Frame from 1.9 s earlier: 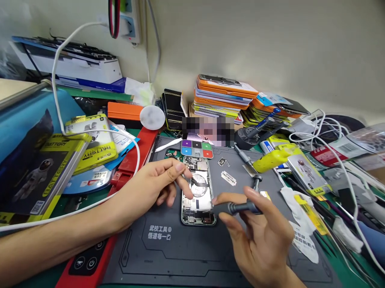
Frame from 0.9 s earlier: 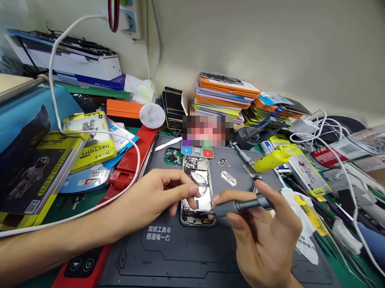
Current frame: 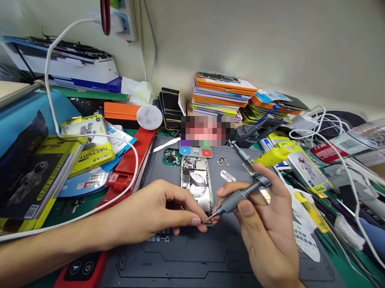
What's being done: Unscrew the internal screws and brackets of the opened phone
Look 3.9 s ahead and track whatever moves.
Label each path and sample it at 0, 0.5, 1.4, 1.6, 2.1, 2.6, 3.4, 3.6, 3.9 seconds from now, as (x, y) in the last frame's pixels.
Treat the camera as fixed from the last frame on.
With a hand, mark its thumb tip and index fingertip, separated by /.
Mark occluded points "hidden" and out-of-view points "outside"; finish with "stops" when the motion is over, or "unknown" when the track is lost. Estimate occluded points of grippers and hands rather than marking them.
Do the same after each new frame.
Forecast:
gray precision screwdriver: (238, 198) (239, 196) (247, 200) (245, 197) (239, 194) (239, 194) (233, 204) (228, 202) (225, 203)
left hand: (207, 220)/(210, 227) (208, 223)/(209, 229) (203, 216)/(208, 222) (207, 213)/(210, 220) (209, 218)/(211, 225) (210, 216)/(212, 224) (187, 163)/(183, 186) (187, 163)/(180, 189) (188, 166)/(178, 194)
right hand: (245, 196)/(254, 165) (245, 192)/(251, 167) (249, 202)/(265, 173) (247, 192)/(261, 165) (245, 188)/(251, 164) (245, 187)/(251, 165) (226, 208)/(248, 184) (225, 204)/(241, 178) (222, 205)/(236, 177)

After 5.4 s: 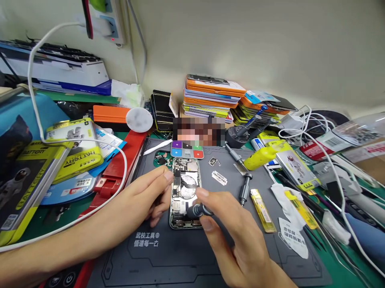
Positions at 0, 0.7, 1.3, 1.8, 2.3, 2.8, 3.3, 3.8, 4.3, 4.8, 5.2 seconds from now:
gray precision screwdriver: (197, 210) (199, 213) (198, 217) (199, 214) (203, 206) (198, 212) (237, 196) (226, 198) (224, 195) stops
left hand: (175, 171)/(161, 207) (187, 184)/(176, 192) (185, 178)/(176, 202) (185, 188)/(170, 208) (184, 183)/(175, 202) (186, 185)/(175, 205) (193, 207)/(188, 211) (191, 210)/(191, 215) (193, 213)/(190, 218) (194, 217)/(192, 217) (193, 211)/(195, 214)
right hand: (213, 218)/(200, 194) (212, 220)/(200, 195) (201, 224)/(197, 200) (203, 219)/(200, 200) (204, 218)/(210, 190) (203, 220)/(202, 195) (230, 200)/(254, 170) (229, 201)/(241, 169) (224, 195)/(236, 166) (227, 192)/(234, 164) (228, 195)/(237, 165)

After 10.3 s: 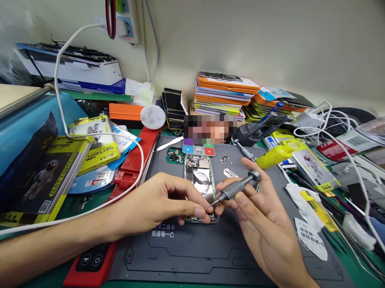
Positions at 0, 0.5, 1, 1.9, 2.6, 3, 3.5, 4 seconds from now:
gray precision screwdriver: (236, 187) (248, 190) (233, 206) (223, 211) (230, 215) (229, 223) (226, 219) (229, 217)
left hand: (213, 211)/(211, 215) (196, 171)/(195, 195) (199, 177)/(196, 201) (199, 179)/(196, 200) (203, 181)/(195, 204) (204, 180)/(191, 201) (205, 182)/(192, 206) (203, 178)/(197, 206)
right hand: (237, 187)/(240, 160) (248, 191)/(272, 158) (231, 213)/(241, 185) (240, 218)/(229, 195) (245, 222)/(230, 200) (240, 231)/(227, 208) (236, 227)/(226, 205) (229, 222)/(225, 196)

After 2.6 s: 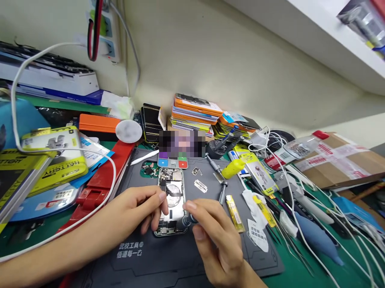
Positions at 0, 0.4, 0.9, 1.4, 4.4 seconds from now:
gray precision screwdriver: (188, 219) (185, 226) (184, 223) (186, 220) (186, 211)
left hand: (170, 191)/(163, 214) (171, 190)/(160, 212) (172, 192)/(160, 216) (170, 188)/(165, 215) (172, 222)/(162, 217)
right hand: (201, 224)/(186, 206) (196, 231)/(183, 213) (194, 229)/(183, 210) (187, 225)/(183, 203) (188, 216)/(184, 195)

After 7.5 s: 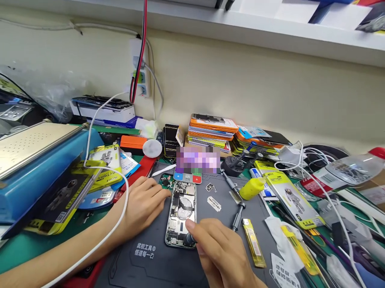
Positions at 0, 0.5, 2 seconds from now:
gray precision screwdriver: (189, 238) (186, 235) (230, 214)
right hand: (206, 244)/(187, 226) (195, 243)/(186, 219) (223, 201)/(223, 183)

